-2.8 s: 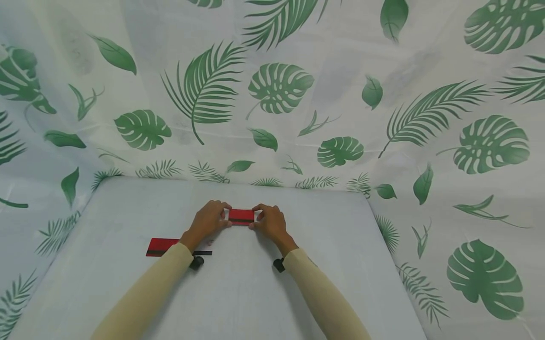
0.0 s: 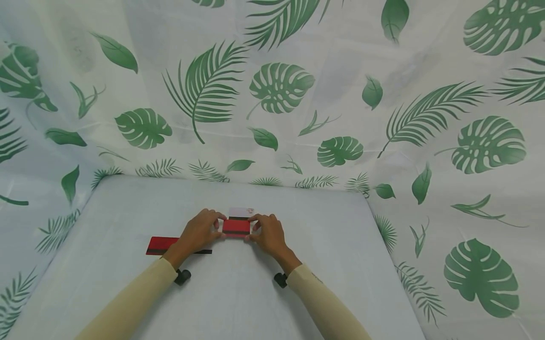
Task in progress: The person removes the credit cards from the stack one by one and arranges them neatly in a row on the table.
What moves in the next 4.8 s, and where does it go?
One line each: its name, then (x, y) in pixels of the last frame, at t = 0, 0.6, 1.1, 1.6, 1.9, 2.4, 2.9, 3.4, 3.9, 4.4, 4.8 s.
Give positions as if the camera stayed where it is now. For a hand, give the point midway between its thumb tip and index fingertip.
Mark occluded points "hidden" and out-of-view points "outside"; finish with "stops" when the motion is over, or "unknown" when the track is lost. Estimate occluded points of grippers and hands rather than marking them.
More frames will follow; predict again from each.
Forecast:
red card with black stripe: (236, 228) (236, 230) (235, 234) (234, 239) (234, 242) (233, 245) stops
left hand: (235, 227) (235, 230) (233, 234) (233, 238) (232, 241) (231, 244) stops
right hand: (257, 228) (257, 231) (257, 234) (257, 238) (257, 240) (254, 243) stops

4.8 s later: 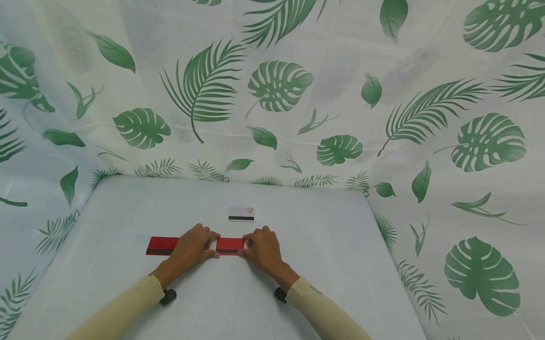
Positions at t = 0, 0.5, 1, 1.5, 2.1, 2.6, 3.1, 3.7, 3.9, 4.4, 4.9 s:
left hand: (230, 246) (231, 239) (233, 234) (234, 229) (234, 226) (236, 222) (237, 220) (238, 217) (239, 216) stops
right hand: (251, 244) (254, 237) (257, 234) (259, 230) (260, 227) (262, 223) (262, 220) (263, 218) (263, 217) stops

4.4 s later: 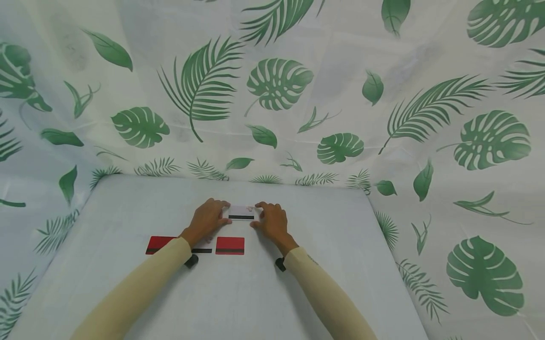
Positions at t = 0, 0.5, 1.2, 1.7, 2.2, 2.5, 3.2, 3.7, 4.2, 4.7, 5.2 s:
white card with black stripe: (242, 213) (241, 214) (241, 214) (242, 213) (243, 213) (244, 213) (245, 215) (246, 218) (246, 220) stops
left hand: (240, 213) (240, 212) (241, 212) (241, 212) (243, 212) (244, 212) (245, 215) (245, 218) (246, 220) stops

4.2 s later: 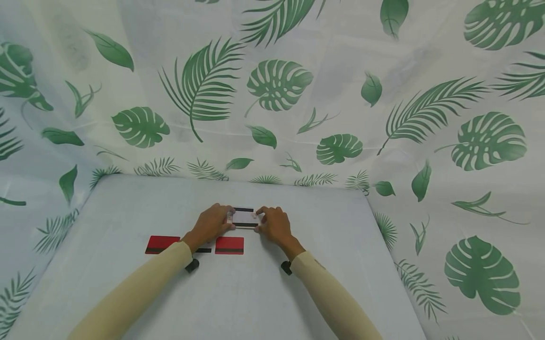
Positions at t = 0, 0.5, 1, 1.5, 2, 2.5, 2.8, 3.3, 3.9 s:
white card with black stripe: (245, 220) (246, 222) (248, 223) (249, 226) (251, 228) (253, 230) (254, 232) (255, 235) (257, 240)
left hand: (245, 220) (245, 222) (247, 223) (249, 226) (251, 227) (252, 230) (253, 231) (254, 234) (255, 239)
right hand: (265, 220) (266, 222) (267, 223) (269, 226) (272, 229) (273, 231) (274, 232) (276, 236) (277, 240)

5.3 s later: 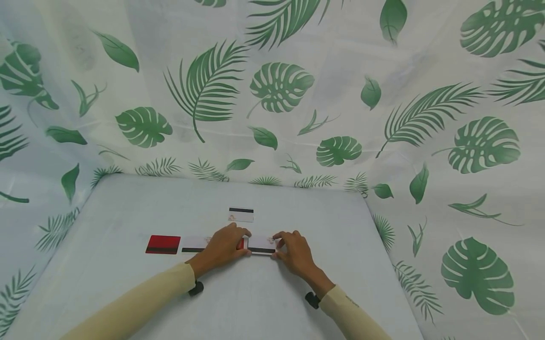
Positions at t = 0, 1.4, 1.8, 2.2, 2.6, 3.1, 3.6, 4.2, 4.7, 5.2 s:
left hand: (261, 244) (262, 247) (261, 248) (261, 247) (260, 247) (258, 243) (256, 239) (251, 237) (248, 233) (245, 228)
right hand: (282, 246) (282, 248) (283, 248) (283, 249) (282, 248) (282, 244) (282, 242) (283, 239) (281, 233) (277, 230)

